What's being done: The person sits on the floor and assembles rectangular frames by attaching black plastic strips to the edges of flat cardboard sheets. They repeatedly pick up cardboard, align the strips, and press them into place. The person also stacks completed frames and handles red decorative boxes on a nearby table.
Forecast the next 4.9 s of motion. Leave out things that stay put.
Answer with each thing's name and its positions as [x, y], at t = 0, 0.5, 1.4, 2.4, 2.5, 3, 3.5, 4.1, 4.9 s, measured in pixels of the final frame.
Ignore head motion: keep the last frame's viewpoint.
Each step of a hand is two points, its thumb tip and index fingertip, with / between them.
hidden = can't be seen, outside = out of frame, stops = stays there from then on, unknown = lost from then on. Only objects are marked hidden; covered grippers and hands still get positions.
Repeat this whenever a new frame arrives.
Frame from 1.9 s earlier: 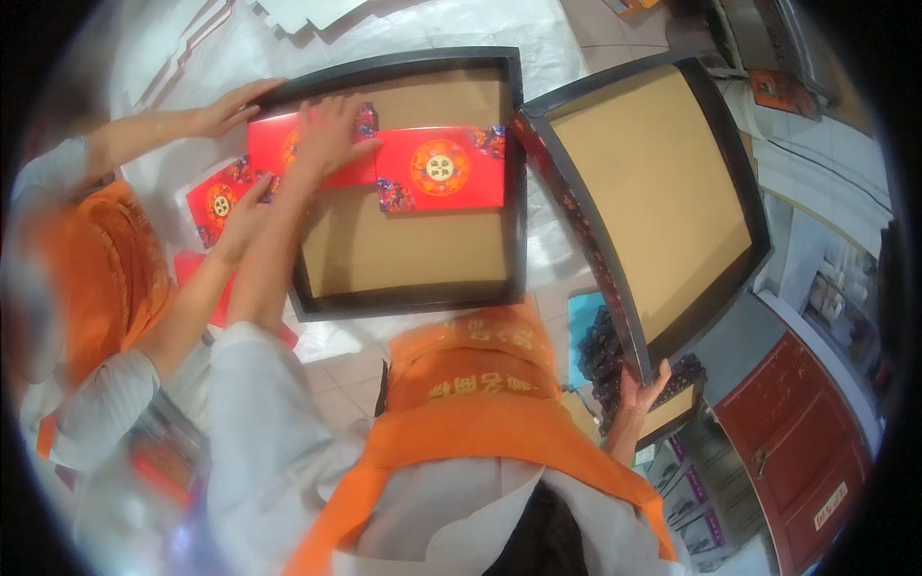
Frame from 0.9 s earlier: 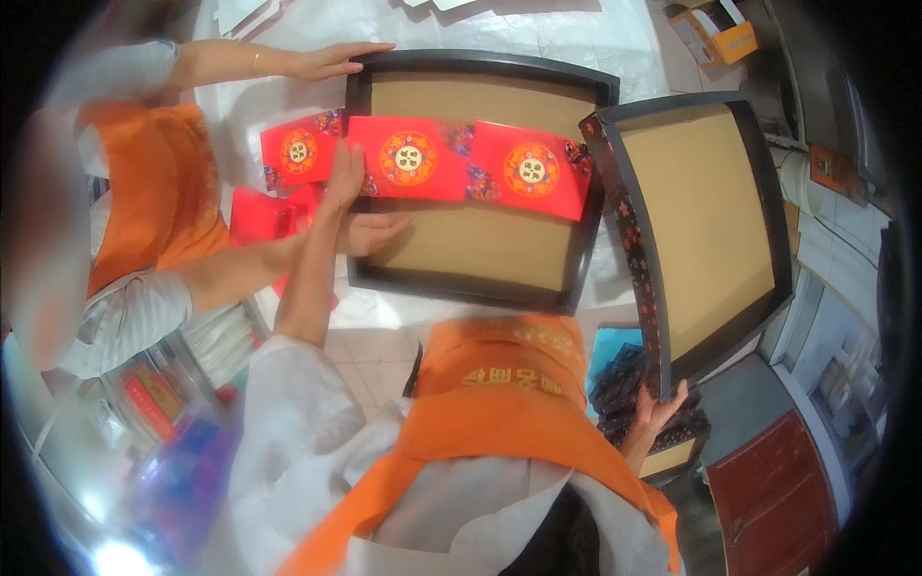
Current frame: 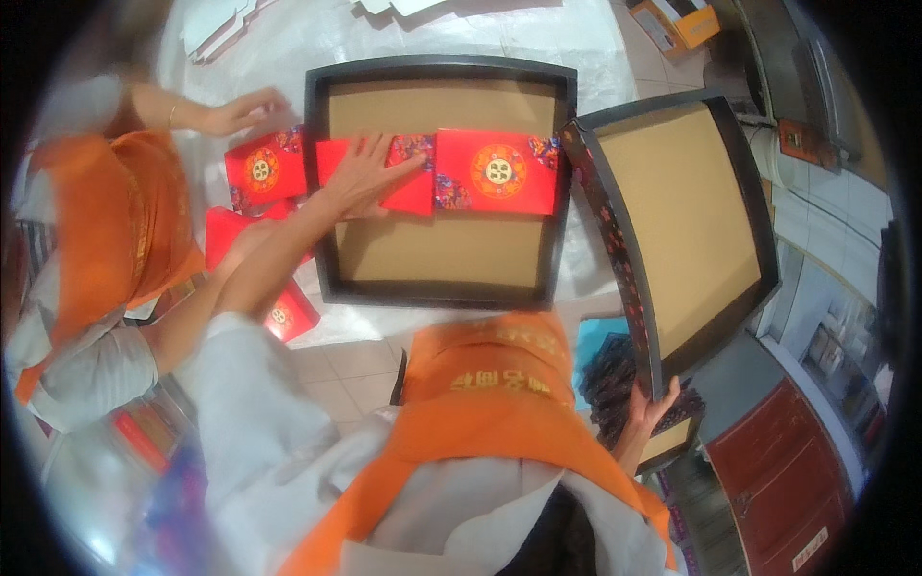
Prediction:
black floral cardboard tray: [677, 230] [657, 193] [651, 184] [652, 194] [647, 190] [657, 181] [670, 165] [686, 236] [686, 269]
long red decorative box: [375, 174] [381, 196] [335, 231] [400, 196] [395, 197] [389, 189] stops
small square red box: [287, 314] [287, 314] [287, 314] [287, 314] [287, 314] [287, 314] [287, 314] [285, 300] [469, 244]
left hand: [391, 212]/[424, 149] [418, 172]/[409, 141] [281, 251]/[284, 244] [474, 260]/[465, 206] [480, 233]/[487, 169] [475, 217]/[487, 151] [354, 296]/[316, 289] [304, 304]/[277, 288] [450, 233]/[417, 213]
right hand: [678, 378]/[670, 357] [666, 350]/[660, 330] [658, 322]/[641, 305] [661, 318]/[645, 303] [659, 316]/[644, 301] [661, 318]/[644, 300] [686, 308]/[672, 289] [679, 362]/[672, 340] [663, 372]/[655, 357]

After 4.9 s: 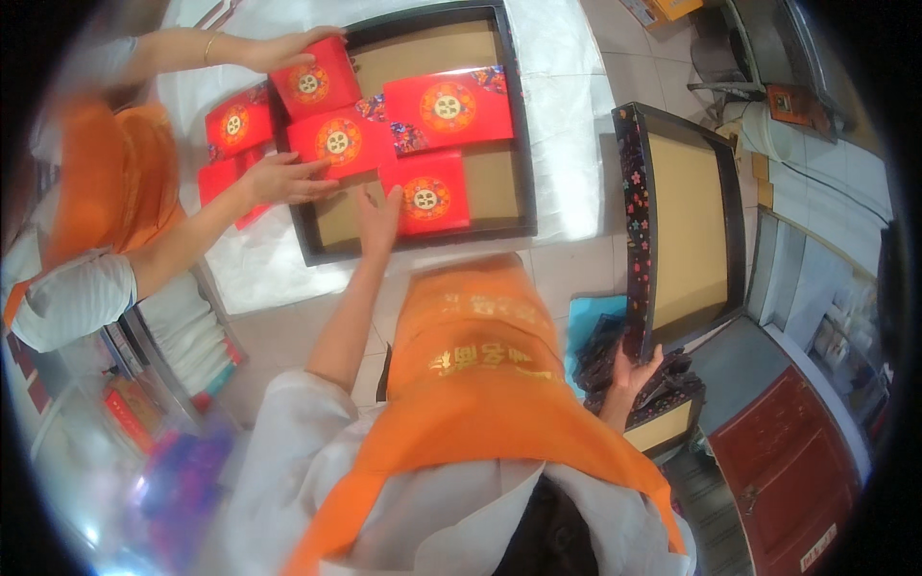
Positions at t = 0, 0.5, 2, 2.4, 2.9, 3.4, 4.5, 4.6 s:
black floral cardboard tray: [680, 228] [674, 207] [676, 224] [667, 233] [667, 223] [662, 233] stops
small square red box: [425, 196] [489, 162] [485, 179] stops
small square red box: [223, 187] [223, 187] [413, 210] [395, 227] [415, 197] [416, 191] stops
left hand: [405, 187]/[374, 171] [454, 185]/[444, 174] [361, 207]/[365, 203] [369, 229]/[368, 217] [398, 234]/[372, 231] [426, 231]/[387, 189] [411, 235]/[372, 179] [407, 233]/[373, 180]
right hand: [660, 345]/[650, 328] [669, 338]/[657, 317] [663, 356]/[654, 337] [661, 357]/[653, 336] [661, 350]/[651, 332] [656, 356]/[646, 336] [653, 363]/[641, 346] [653, 362]/[641, 345]

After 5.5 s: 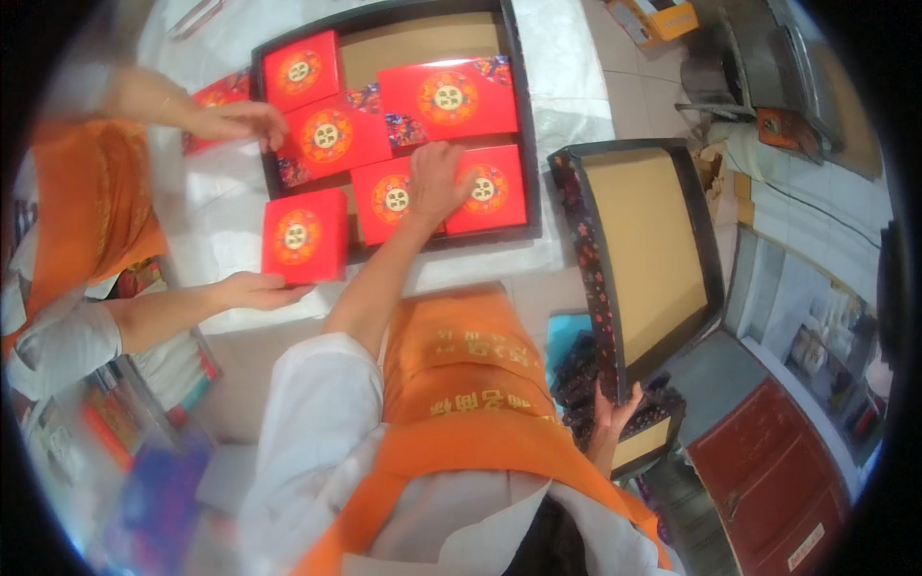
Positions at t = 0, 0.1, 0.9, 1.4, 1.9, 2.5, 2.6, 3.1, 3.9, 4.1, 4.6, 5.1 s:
black floral cardboard tray: [641, 259] [645, 253] [648, 241] [649, 238] [669, 230] [644, 288] [640, 298] [641, 315] [640, 326] [630, 364] [579, 484] [555, 514]
long red decorative box: [448, 99] [448, 99] [448, 99] [448, 99] [448, 99] [426, 117] [424, 112] [434, 131] [430, 132] [428, 132] [428, 132] hidden
small square red box: [393, 199] [388, 205] [381, 217] [382, 214] [378, 219] [371, 223] [371, 223] [371, 223] [371, 223] [371, 223] [371, 223] hidden
left hand: [474, 173]/[460, 147] [470, 177]/[460, 150] [369, 231]/[356, 207] [402, 240]/[378, 216] [422, 250]/[394, 227] [417, 111]/[405, 87] [424, 88]/[410, 65] [420, 106]/[415, 95] [456, 162]/[458, 123] [433, 199]/[433, 161] [568, 412]/[561, 385] [543, 468]/[550, 451]
right hand: [641, 383]/[629, 368] [639, 381]/[626, 364] [642, 372]/[633, 355] [640, 368]/[630, 351] [648, 363]/[638, 340] [594, 417]/[590, 391] [586, 427]/[584, 402] [577, 439]/[571, 418] [567, 447]/[569, 422] [549, 462]/[553, 438] [496, 512]/[502, 497] [445, 522]/[446, 512]

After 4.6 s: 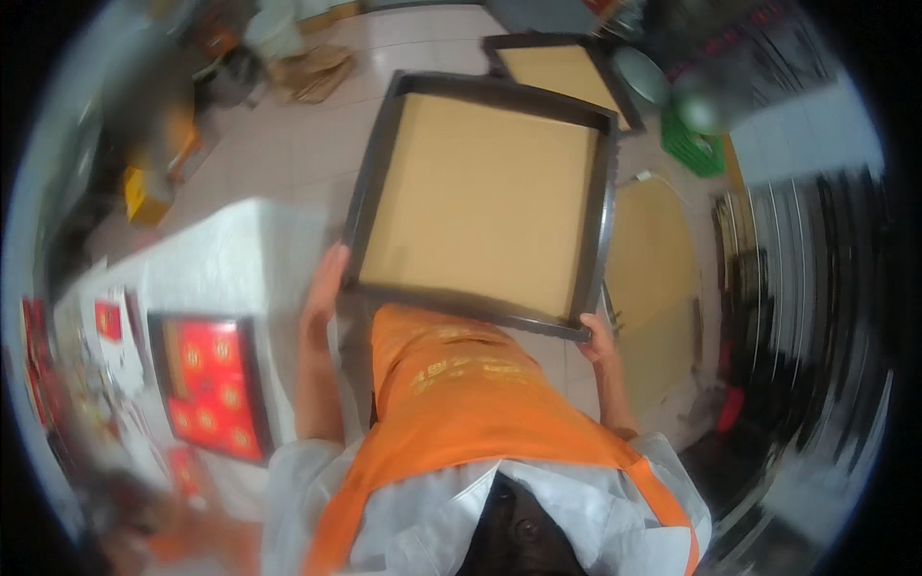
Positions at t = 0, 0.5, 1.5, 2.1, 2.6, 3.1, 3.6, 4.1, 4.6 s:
black floral cardboard tray: [483, 204] [598, 219] [603, 77] [579, 82] [593, 97] hidden hidden hidden hidden
left hand: [344, 253]/[347, 253] [490, 250]/[482, 236] [528, 177]/[527, 167] [522, 176]/[525, 159] [591, 228]/[592, 220] [584, 192]/[576, 189] [598, 193]/[595, 191] [601, 204]/[594, 203] [615, 233]/[621, 225]
right hand: [584, 315]/[572, 299] [628, 376]/[620, 368] [657, 175]/[650, 174] [593, 165]/[588, 171] [631, 321]/[627, 325] [641, 313]/[643, 322] [644, 314]/[643, 319] [634, 330]/[632, 331] [640, 308]/[646, 314]

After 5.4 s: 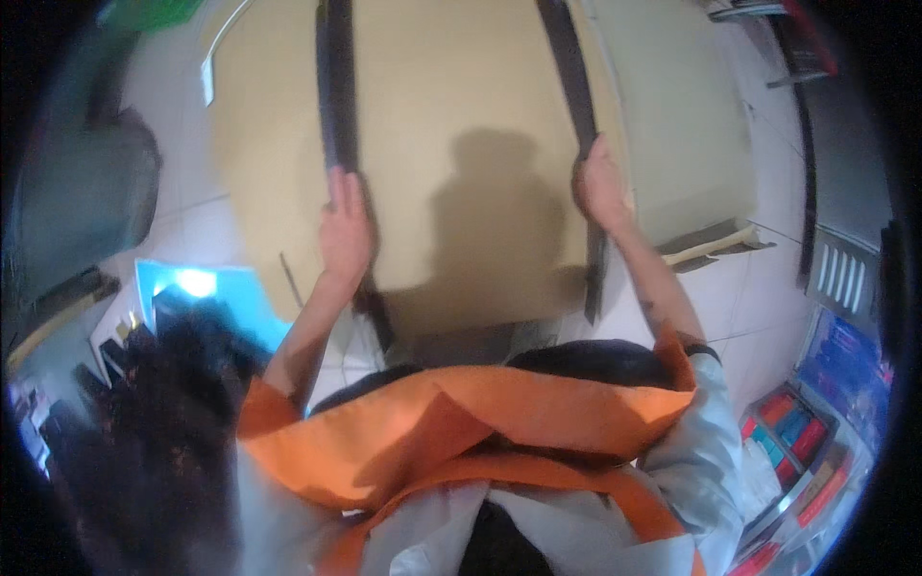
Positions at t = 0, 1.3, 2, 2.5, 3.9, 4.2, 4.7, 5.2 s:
foldable cardboard tray sheet: [468, 151] [478, 160] [418, 143] [422, 157] [380, 150] [364, 151] [379, 141] [383, 141]
left hand: [356, 219]/[351, 178] [370, 252]/[359, 252] [431, 251]/[465, 233] [433, 247]/[478, 233] [364, 200]/[363, 186] [375, 283]/[362, 263] [357, 291]/[338, 270] [347, 325]/[344, 296]
right hand: [589, 164]/[604, 146] [623, 236]/[610, 224] [536, 238]/[533, 231] [574, 255]/[577, 239] [520, 224]/[503, 201] [517, 221]/[507, 203] [538, 236]/[541, 219] [550, 253]/[556, 224]

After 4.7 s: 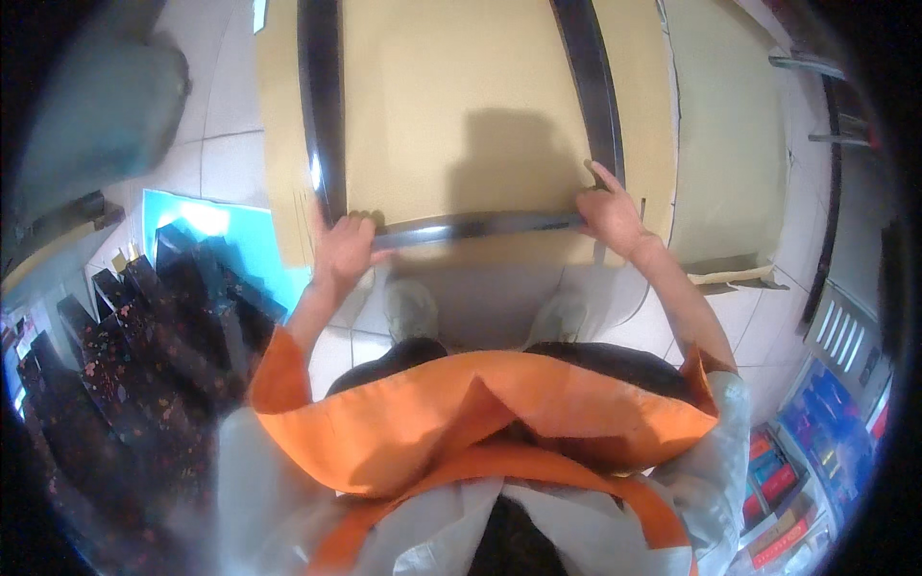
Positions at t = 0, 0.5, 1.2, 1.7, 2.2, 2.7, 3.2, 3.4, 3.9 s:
foldable cardboard tray sheet: [461, 94] [463, 96] [491, 144] [505, 160] [498, 179] [498, 185] stops
left hand: [385, 251]/[368, 226] [370, 286]/[372, 254] [370, 135]/[347, 117] [371, 76]/[363, 52] [356, 65]/[361, 73] [368, 67]/[353, 82] [368, 69]/[344, 76] [368, 63]/[353, 62] [366, 85]/[362, 75]
right hand: [581, 228]/[587, 212] [593, 247]/[603, 219] [628, 140]/[642, 142] [622, 62]/[628, 52] [630, 63]/[616, 74] [621, 94]/[603, 61] [596, 83]/[597, 80] [602, 80]/[621, 64] [618, 95]/[636, 85]

